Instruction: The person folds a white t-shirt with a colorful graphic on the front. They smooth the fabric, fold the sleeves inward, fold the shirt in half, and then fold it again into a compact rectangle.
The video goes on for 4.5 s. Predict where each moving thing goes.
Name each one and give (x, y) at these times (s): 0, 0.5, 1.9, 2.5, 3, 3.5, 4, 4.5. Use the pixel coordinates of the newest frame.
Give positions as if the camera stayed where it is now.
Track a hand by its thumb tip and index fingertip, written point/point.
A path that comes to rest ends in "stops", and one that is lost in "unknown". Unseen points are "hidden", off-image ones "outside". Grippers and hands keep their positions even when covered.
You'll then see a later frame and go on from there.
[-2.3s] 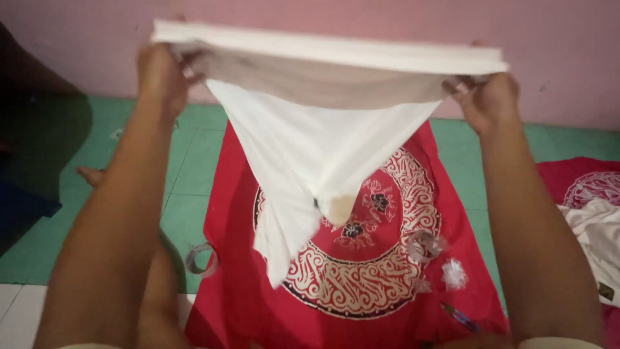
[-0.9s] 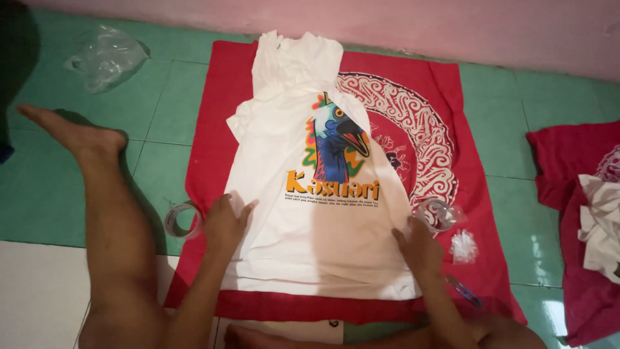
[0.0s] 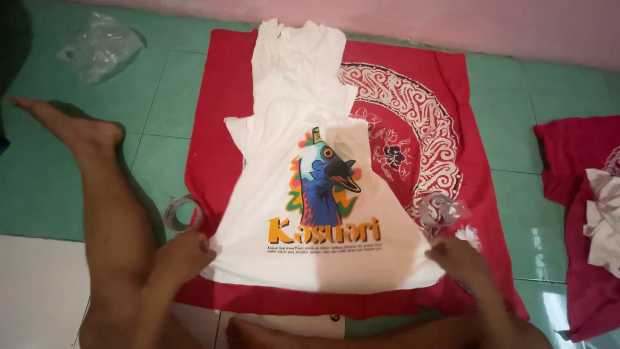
white t-shirt with bird graphic: (310, 170) (298, 170) (308, 163) (308, 162) (305, 159) stops
crumpled white wad of tape: (468, 238) (468, 238) hidden (470, 213) (463, 237) (485, 235) (479, 241) (490, 229)
left hand: (212, 255)/(205, 253) (307, 205)/(287, 163) (320, 245)/(316, 222) (312, 271)/(312, 272) (311, 285)/(317, 248) (296, 300)/(310, 239) (318, 271)/(310, 241) (309, 242)/(305, 217)
right hand: (429, 250)/(432, 245) (351, 146)/(360, 136) (427, 216)/(428, 207) (453, 205)/(475, 203) (431, 259)/(446, 253) (450, 262)/(465, 256) (470, 249)/(480, 260) (483, 234)/(488, 232)

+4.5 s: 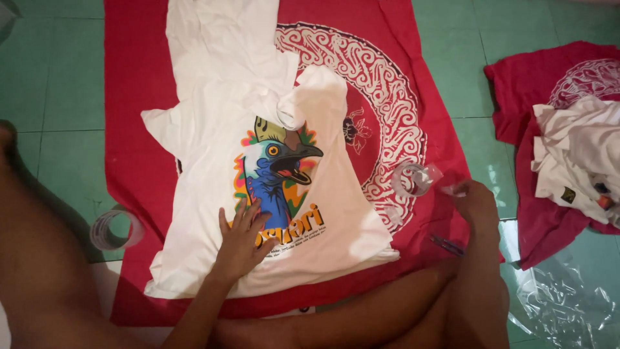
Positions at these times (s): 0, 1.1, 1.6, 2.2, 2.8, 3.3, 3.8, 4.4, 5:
strip of clear tape: hidden hidden (294, 221) (269, 193) (248, 143) (248, 147) (254, 148) stops
crumpled white wad of tape: (455, 189) (463, 174) stops
left hand: (279, 241)/(270, 215) (277, 229)/(259, 197) (289, 221)/(285, 214) (260, 195)/(256, 189) (247, 155)/(245, 144) (255, 159)/(253, 153) (255, 160)/(254, 153) (257, 161)/(251, 156) (257, 160)/(247, 152)
right hand: (450, 197)/(454, 193) (418, 176)/(418, 169) (308, 217)/(308, 213) (277, 186)/(282, 170) (248, 139)/(254, 131) (249, 146)/(260, 129) (259, 147)/(266, 125) (255, 149)/(266, 127) (253, 152)/(263, 125)

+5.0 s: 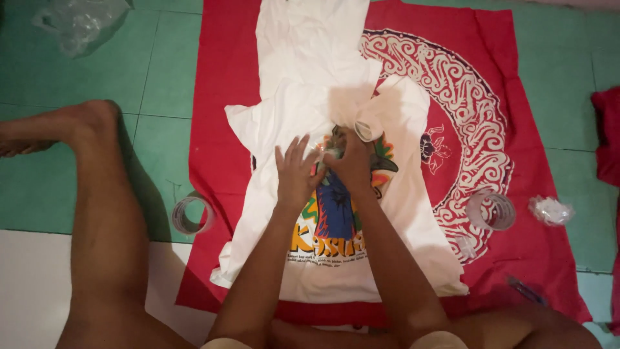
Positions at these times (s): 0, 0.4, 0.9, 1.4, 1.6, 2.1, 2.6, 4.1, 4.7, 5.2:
strip of clear tape: (325, 155) (329, 160) (339, 148) (336, 153) (335, 151) (328, 145) (330, 157) (329, 175) (330, 170) (341, 179)
left hand: (328, 167)/(318, 158) (324, 166)/(322, 160) (335, 148)/(342, 139) (333, 143)/(335, 146) (334, 142)/(336, 145) (320, 138)/(321, 136) (314, 161)/(317, 140) (341, 221)/(324, 188) (338, 215)/(326, 188) (340, 218)/(329, 191)
right hand: (325, 159)/(339, 132) (337, 157)/(344, 135) (345, 158)/(352, 136) (342, 156)/(340, 145) (343, 156)/(340, 145) (344, 154)/(339, 144) (346, 156)/(340, 145) (325, 179)/(330, 172) (326, 174)/(333, 165) (355, 182)/(342, 168)

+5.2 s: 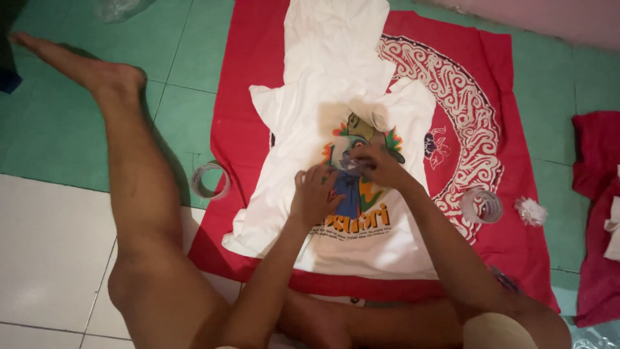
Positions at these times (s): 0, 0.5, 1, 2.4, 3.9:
roll of clear tape: (481, 207) (481, 207) (481, 207) (481, 207) (380, 214)
strip of clear tape: (349, 162) (347, 153) (366, 128) (521, 208) hidden
crumpled white wad of tape: (530, 210) (530, 210) (530, 210) (531, 213) (571, 263)
left hand: (344, 197)/(337, 171) (343, 197)/(342, 177) (342, 199)/(341, 178) (343, 193)/(335, 169) (360, 241)/(366, 198)
right hand: (361, 166)/(351, 152) (346, 158)/(345, 157) (369, 129)/(368, 129) (537, 200)/(523, 208) (380, 239)/(378, 235)

